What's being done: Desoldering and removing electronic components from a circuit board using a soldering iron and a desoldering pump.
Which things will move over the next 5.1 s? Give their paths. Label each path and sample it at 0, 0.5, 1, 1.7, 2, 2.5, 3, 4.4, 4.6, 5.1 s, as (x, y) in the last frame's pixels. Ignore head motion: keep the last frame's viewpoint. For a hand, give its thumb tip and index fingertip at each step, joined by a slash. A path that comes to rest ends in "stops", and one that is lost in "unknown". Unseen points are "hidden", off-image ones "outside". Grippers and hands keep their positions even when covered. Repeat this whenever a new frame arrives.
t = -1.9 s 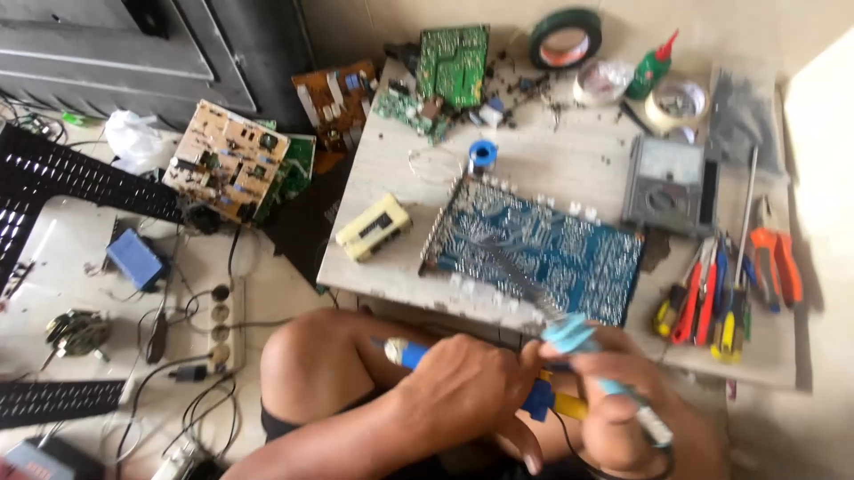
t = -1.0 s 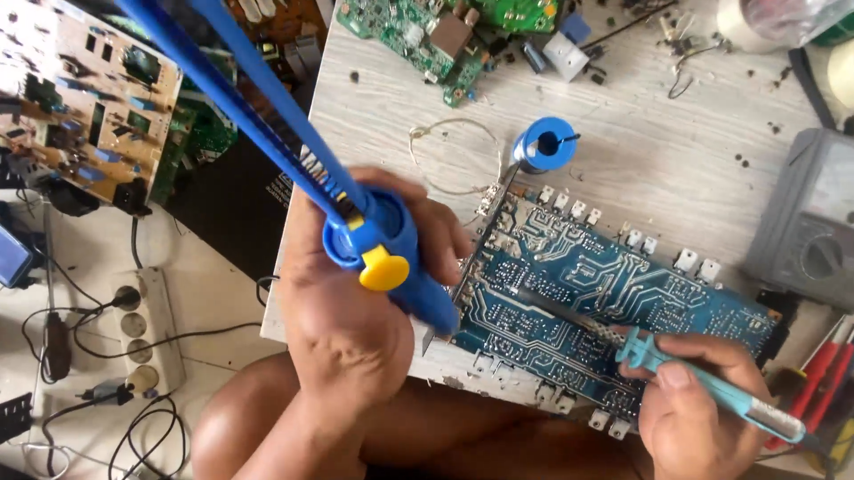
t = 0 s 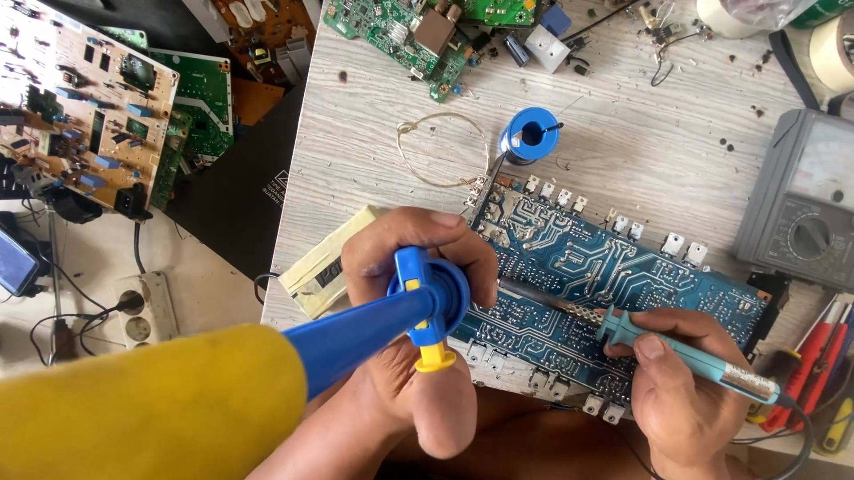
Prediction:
light blue soldering iron: (618, 329) (617, 326) (617, 326) outside (684, 398) (702, 346) (625, 333) (621, 336) (746, 350) (722, 379)
blue and yellow desoldering pump: (424, 296) (436, 305) (463, 314) (518, 416) (564, 442) (509, 297) (413, 304) (476, 361) (329, 382) (577, 440)
left hand: (441, 425)/(445, 231) (453, 443)/(454, 241) (497, 456)/(474, 249) outside/(520, 418) (589, 431)/(587, 422) (572, 432)/(534, 239) (439, 413)/(426, 244) outside/(499, 303) (318, 374)/(324, 310) (607, 444)/(594, 422)
right hand: (652, 338)/(647, 320) (649, 336)/(644, 319) (644, 334)/(640, 317) outside (748, 455)/(726, 403) (735, 364)/(738, 343) (654, 346)/(648, 328) (650, 344)/(646, 328) (802, 394)/(788, 358) (797, 445)/(767, 405)

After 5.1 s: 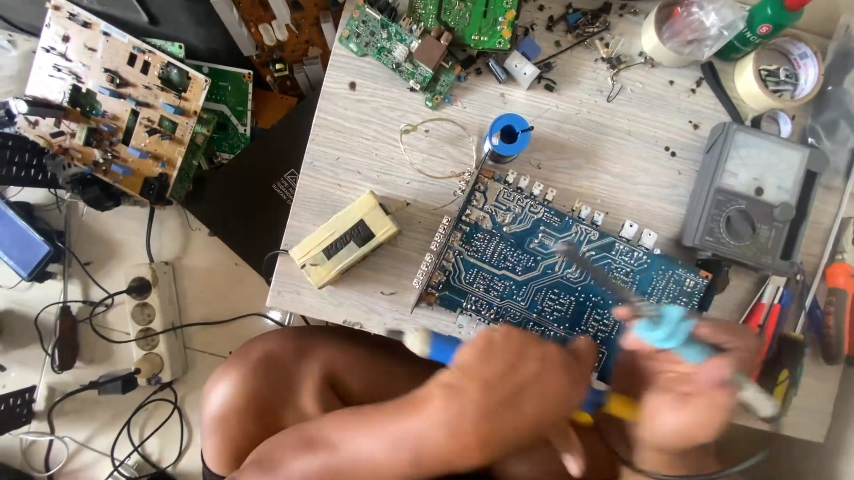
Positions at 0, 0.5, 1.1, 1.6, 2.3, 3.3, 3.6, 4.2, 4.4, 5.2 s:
light blue soldering iron: (664, 328) (624, 311) (580, 304) (578, 303) (579, 301) (661, 310) (721, 336) (786, 302) (708, 313) outside
blue and yellow desoldering pump: (547, 383) (459, 226) (400, 219) (422, 220) (433, 224) (345, 227) (534, 377) (431, 156) (350, 114) (438, 113)
left hand: (571, 384)/(562, 367) (495, 282)/(487, 204) (430, 279)/(409, 178) (457, 275)/(425, 184) (470, 278)/(440, 182) (394, 259)/(356, 192) (555, 471)/(530, 354) (478, 214)/(440, 131) (373, 160)/(311, 72) (439, 174)/(403, 110)
right hand: (720, 372)/(700, 347) (648, 325)/(647, 305) (606, 311)/(601, 301) (602, 309)/(600, 298) (603, 307)/(598, 297) (712, 346)/(706, 320) (798, 392)/(763, 350) (773, 363)/(749, 304) (753, 356)/(748, 321) outside

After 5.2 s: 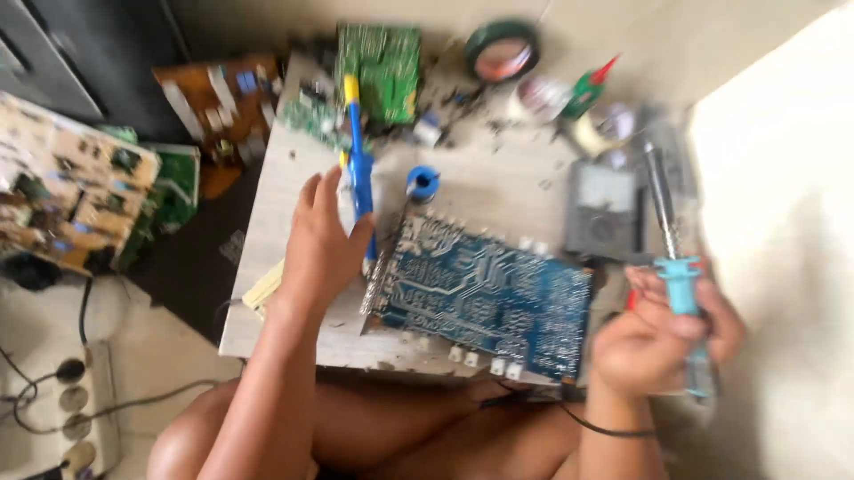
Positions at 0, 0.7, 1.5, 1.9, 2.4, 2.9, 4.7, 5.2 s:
light blue soldering iron: (679, 273) (624, 333) (659, 396) (710, 348) (728, 254) (703, 300) hidden (676, 300)
large blue and red circuit board: (480, 293) (489, 299) (506, 320) (513, 311) (530, 253) (535, 230) (522, 239) (534, 224)
left hand: (367, 216)/(333, 171) (383, 301)/(376, 274) (382, 343)/(381, 310) (375, 301)/(348, 312) (373, 169)/(378, 227) (423, 225)/(392, 172) (418, 210)/(397, 182) (402, 214)/(398, 164)
right hand: (705, 318)/(706, 291) (640, 365)/(631, 343) (589, 462)/(655, 426) (620, 373)/(703, 363) (654, 275)/(728, 278) (647, 247)/(687, 236) (605, 237)/(617, 240) (650, 241)/(662, 225)

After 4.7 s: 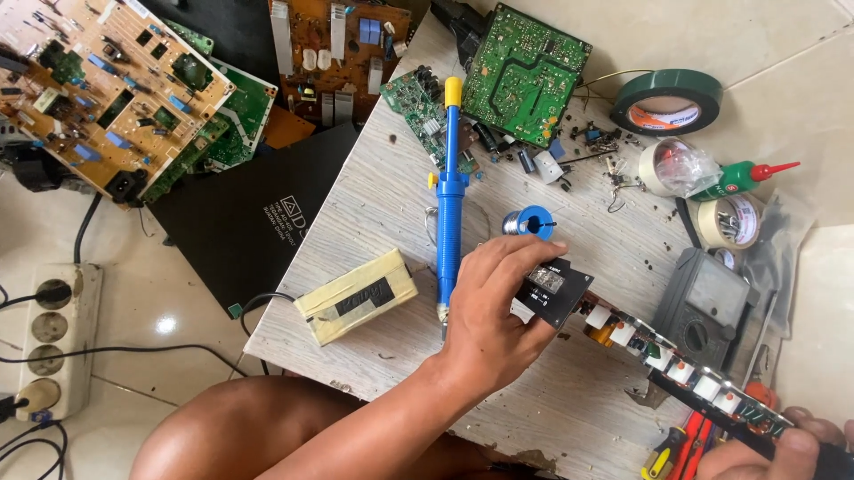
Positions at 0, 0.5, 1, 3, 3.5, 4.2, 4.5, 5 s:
large blue and red circuit board: (660, 357) (668, 336) (660, 333) (651, 338) (647, 340) (616, 319) (659, 360) (665, 384)
left hand: (571, 294)/(559, 251) (532, 279)/(560, 222) (536, 268)/(554, 215) (552, 291)/(516, 282) (574, 288)/(580, 286) (568, 305)/(585, 305) outside outside
right hand: (759, 390)/(810, 425) (823, 423)/(832, 402) (801, 440)/(808, 425) (785, 439)/(812, 440) (832, 462)/outside outside (830, 478)/outside outside

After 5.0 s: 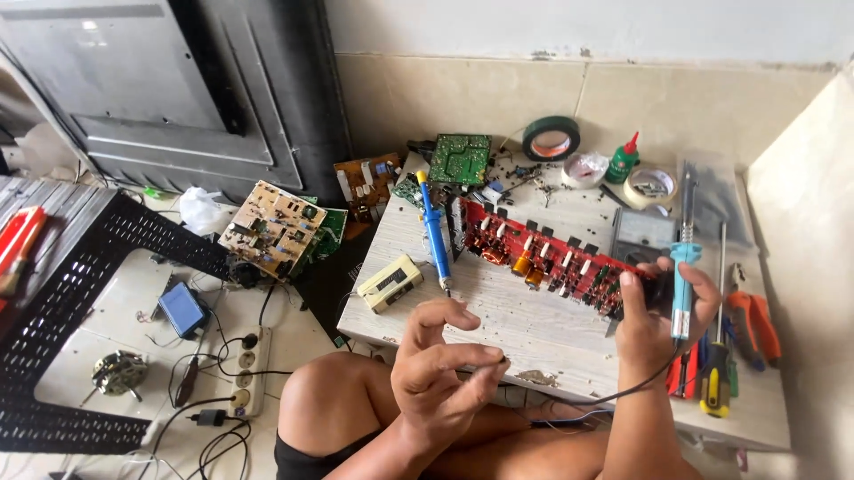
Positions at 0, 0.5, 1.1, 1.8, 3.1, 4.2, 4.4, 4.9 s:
light blue soldering iron: (685, 253) (685, 256) (683, 275) (645, 355) (380, 179) (385, 184) stops
large blue and red circuit board: (547, 263) (544, 259) (530, 273) (538, 322) stops
tiny dark electronic component: (503, 363) (418, 190) hidden hidden hidden (473, 352) (470, 342) (463, 335)
left hand: (501, 365)/(493, 361) (416, 195)/(413, 192) (428, 232)/(424, 232) (430, 314)/(430, 316) (298, 195)/(308, 196) (439, 345)/(448, 343) (440, 334)/(448, 334) (435, 326)/(441, 334)
right hand: (633, 277)/(681, 271) (639, 277)/(685, 270) (703, 314)/(694, 294) (640, 391)/(642, 375) (373, 208)/(373, 193) (496, 361)/(504, 353) (494, 354)/(497, 345) (484, 347)/(487, 341)

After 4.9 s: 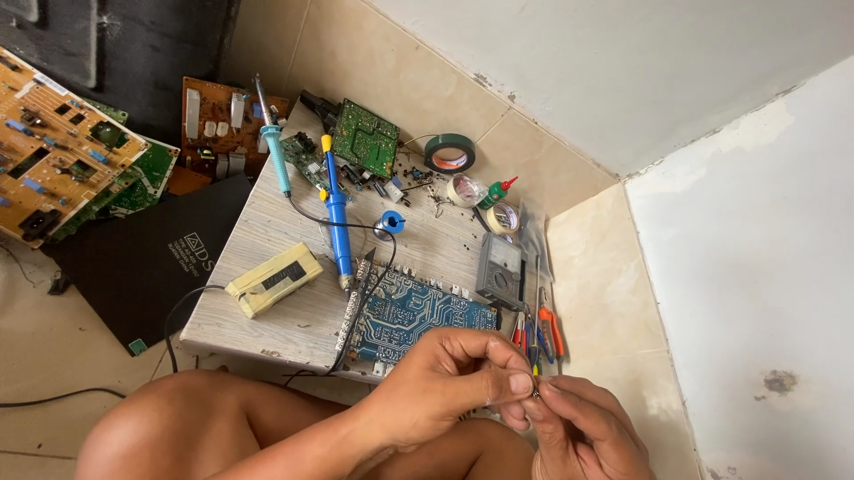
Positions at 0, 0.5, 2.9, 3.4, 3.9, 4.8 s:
multimeter test probes with leads: hidden hidden hidden hidden (545, 464) (390, 379)
left hand: (527, 383)/(524, 390) (507, 361)/(507, 358) (485, 342)/(490, 347) (491, 415)/(482, 406) outside (425, 309)/(422, 315)
right hand: (536, 394)/(548, 390) (599, 371)/(609, 362) unknown

